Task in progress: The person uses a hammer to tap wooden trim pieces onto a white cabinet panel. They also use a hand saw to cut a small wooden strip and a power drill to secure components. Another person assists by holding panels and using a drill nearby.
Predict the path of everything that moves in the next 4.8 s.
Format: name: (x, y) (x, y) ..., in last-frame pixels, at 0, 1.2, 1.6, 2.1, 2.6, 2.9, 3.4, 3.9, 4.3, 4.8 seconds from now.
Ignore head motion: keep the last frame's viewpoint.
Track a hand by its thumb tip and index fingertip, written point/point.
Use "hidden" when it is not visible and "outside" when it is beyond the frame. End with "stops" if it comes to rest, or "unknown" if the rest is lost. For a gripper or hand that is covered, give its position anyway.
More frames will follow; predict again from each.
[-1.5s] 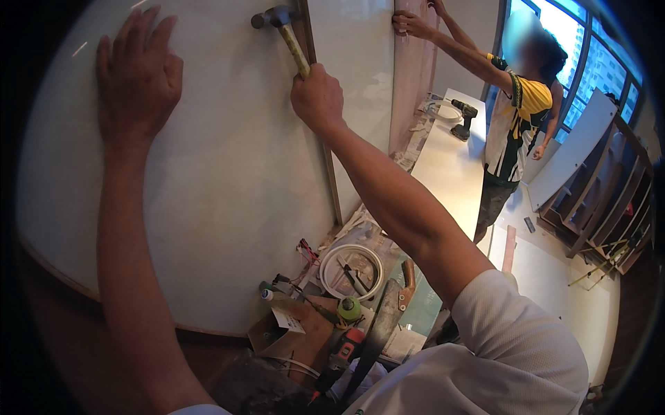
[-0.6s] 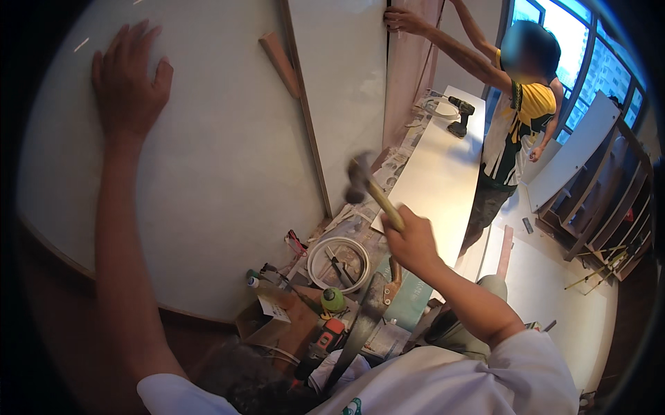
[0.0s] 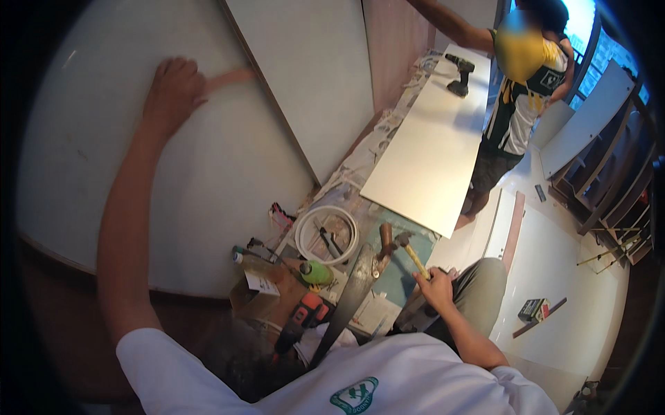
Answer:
claw hammer with yellow and black handle: (419, 266) (417, 245) (417, 245) (419, 247) (420, 248) (421, 249) (421, 247) (422, 249) (414, 254) (414, 254)
small wooden strip: (216, 82) (308, 302) (322, 314) (359, 323) (341, 336) (340, 338) (337, 340) (342, 341) (344, 346) (352, 350)
left hand: (197, 97)/(198, 82) (295, 320)/(318, 306) (311, 329)/(340, 316) (366, 345)/(360, 333) (350, 350)/(334, 341) (345, 348)/(334, 341) (340, 348)/(332, 342) (343, 349)/(336, 342) (347, 352)/(341, 346) (356, 354)/(352, 349)
right hand: (415, 275)/(427, 279) (412, 253)/(422, 249) (413, 253)/(422, 246) (418, 257)/(428, 243) (421, 260)/(433, 247) (420, 262)/(433, 248) (420, 262)/(432, 248) (420, 263)/(432, 249) (396, 258)/(384, 244) (393, 258)/(374, 252)

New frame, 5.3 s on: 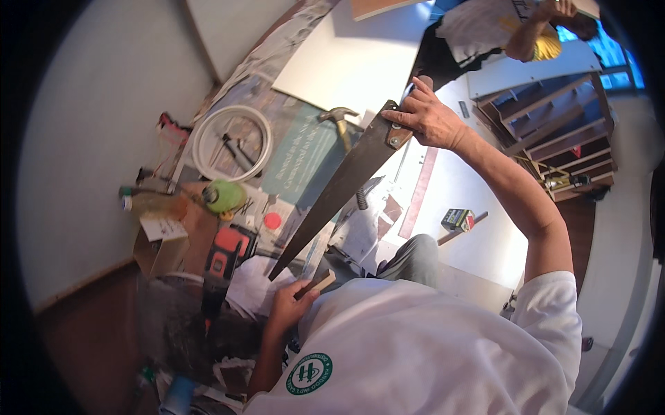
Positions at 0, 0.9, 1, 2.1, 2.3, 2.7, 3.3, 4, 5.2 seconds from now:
small wooden strip: (314, 284) (384, 239) (383, 235) (391, 188) stops
hand saw with wooden handle: (348, 181) (426, 260) (426, 258) (394, 223) (393, 232) (397, 189) (394, 195) (389, 232) (391, 214)
left hand: (317, 294)/(314, 284) (383, 246)/(381, 238) (383, 240)/(381, 233) (395, 189)/(391, 189) stops
right hand: (410, 123)/(383, 114) (425, 298)/(431, 290) (423, 298)/(430, 291) (405, 252)/(408, 245) (405, 264)/(409, 255) (402, 227)/(405, 220) (399, 235)/(404, 227) (400, 260)/(405, 251) (403, 250)/(406, 241)

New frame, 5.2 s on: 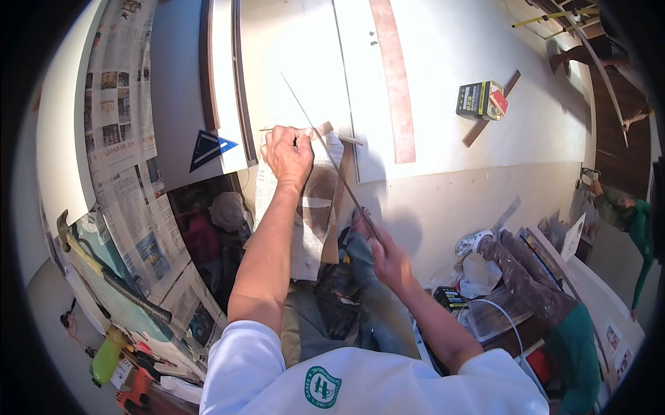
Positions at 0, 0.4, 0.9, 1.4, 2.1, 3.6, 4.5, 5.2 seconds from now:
claw hammer with yellow and black handle: (108, 274) (108, 274) (108, 274) (108, 274) (108, 274) (108, 274) (105, 265) (102, 255)
small wooden strip: (306, 135) (305, 135) (305, 134) (305, 134) (293, 138) outside (186, 404) (198, 391)
hand saw with wooden handle: (338, 171) (350, 192) (340, 167) (334, 154) (404, 229) (230, 391) (166, 381) (166, 381)
left hand: (309, 132)/(302, 138) (306, 133)/(300, 140) (308, 130)/(302, 137) (306, 128)/(301, 136) (298, 143)/(293, 128) outside (174, 401)/(178, 397) (186, 387)/(190, 378)
right hand: (372, 240)/(373, 219) (381, 256)/(383, 236) (372, 240)/(374, 219) (371, 226)/(371, 205) (431, 315)/(438, 295) outside (117, 229)/(125, 187) (116, 222)/(124, 198)

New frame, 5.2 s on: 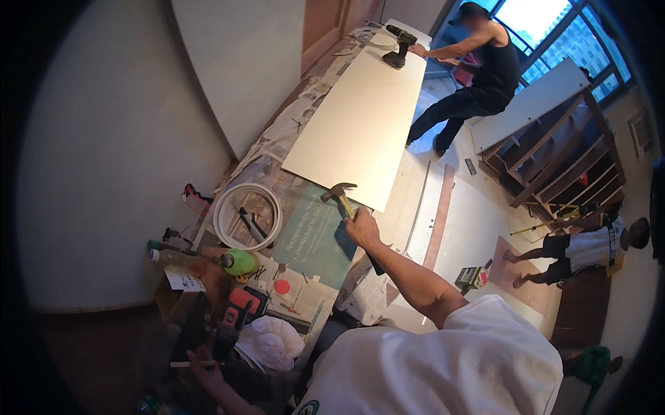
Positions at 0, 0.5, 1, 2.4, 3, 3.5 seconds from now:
claw hammer with yellow and black handle: (357, 226) (398, 260) (426, 330) (426, 320) (428, 316) (425, 342)
small wooden strip: (193, 364) (283, 341) (381, 299) (373, 319) (365, 388) (360, 405)
left hand: (186, 352)/(192, 349) (175, 399)/(160, 390) (379, 305)/(374, 297) (376, 322)/(366, 323) (365, 392)/(369, 393) (364, 406)/(368, 399)
right hand: (345, 220)/(356, 217) (386, 260)/(389, 263) (426, 331)/(426, 336) (417, 321)/(422, 323) (421, 318)/(428, 314) (420, 342)/(426, 332)

